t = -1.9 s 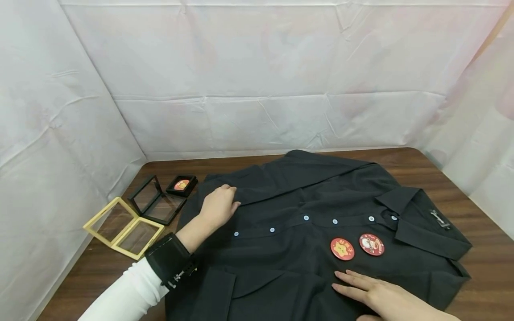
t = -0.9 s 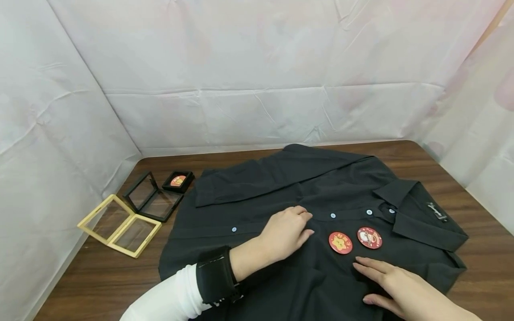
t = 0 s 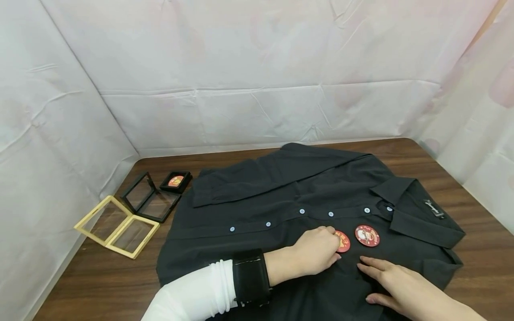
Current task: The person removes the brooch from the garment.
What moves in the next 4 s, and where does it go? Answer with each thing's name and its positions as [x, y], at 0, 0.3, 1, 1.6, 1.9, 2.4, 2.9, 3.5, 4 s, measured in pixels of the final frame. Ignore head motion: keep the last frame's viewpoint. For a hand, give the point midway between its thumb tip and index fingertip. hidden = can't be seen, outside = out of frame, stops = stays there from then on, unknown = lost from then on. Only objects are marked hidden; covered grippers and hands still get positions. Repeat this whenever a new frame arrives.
round red brooch with yellow star: [339, 241] [339, 241] [341, 239] [341, 236] [341, 235] [341, 232] [340, 228] [338, 223] [338, 222]
left hand: [337, 257] [338, 257] [342, 252] [344, 250] [344, 248] [343, 236] [343, 232] [341, 225] [339, 221]
right hand: [362, 288] [362, 288] [362, 289] [362, 288] [362, 287] [358, 280] [355, 274] [353, 268] [348, 249]

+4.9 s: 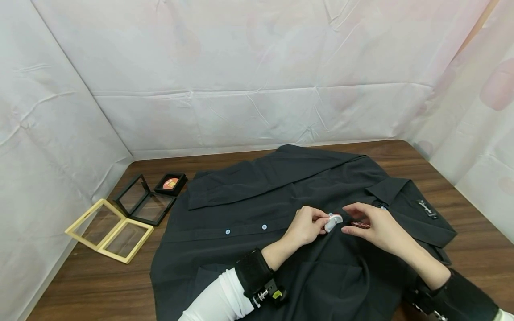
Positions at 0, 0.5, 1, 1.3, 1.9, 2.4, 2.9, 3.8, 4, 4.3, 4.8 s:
right hand: [344, 221] [339, 221] [339, 224] [339, 224] [341, 225] [340, 225] [339, 226] [344, 225] [347, 229] [353, 238] [357, 257]

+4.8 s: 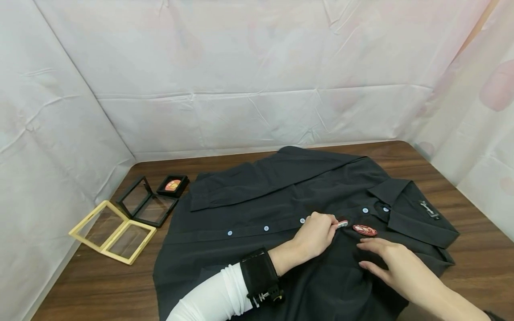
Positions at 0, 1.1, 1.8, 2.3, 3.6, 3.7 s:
round red brooch with yellow star: [338, 225] [342, 232] [338, 232] [334, 228] [311, 209] [307, 208]
left hand: [339, 227] [338, 245] [343, 252] [340, 246] [307, 217] [305, 215]
right hand: [359, 258] [351, 283] [355, 290] [358, 294] [341, 254] [337, 247]

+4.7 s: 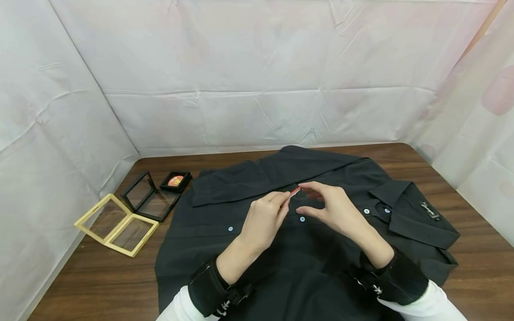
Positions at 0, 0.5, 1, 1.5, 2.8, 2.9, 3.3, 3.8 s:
round red brooch with yellow star: [292, 193] [291, 195] [291, 196] [291, 197] [292, 199] [292, 199] [291, 200] [282, 199]
left hand: [289, 199] [285, 197] [283, 196] [284, 197] [285, 200] [285, 200] [285, 201] [277, 201]

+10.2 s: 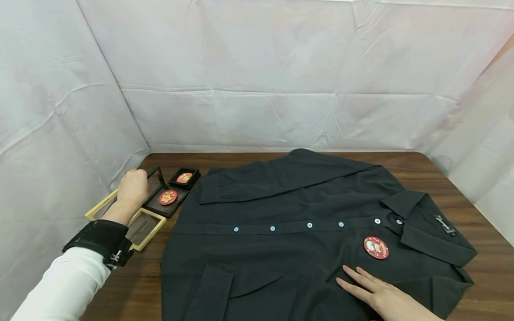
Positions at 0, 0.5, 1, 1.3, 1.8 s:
left hand: [138, 185] [140, 184] [142, 187] [147, 188] [154, 191]

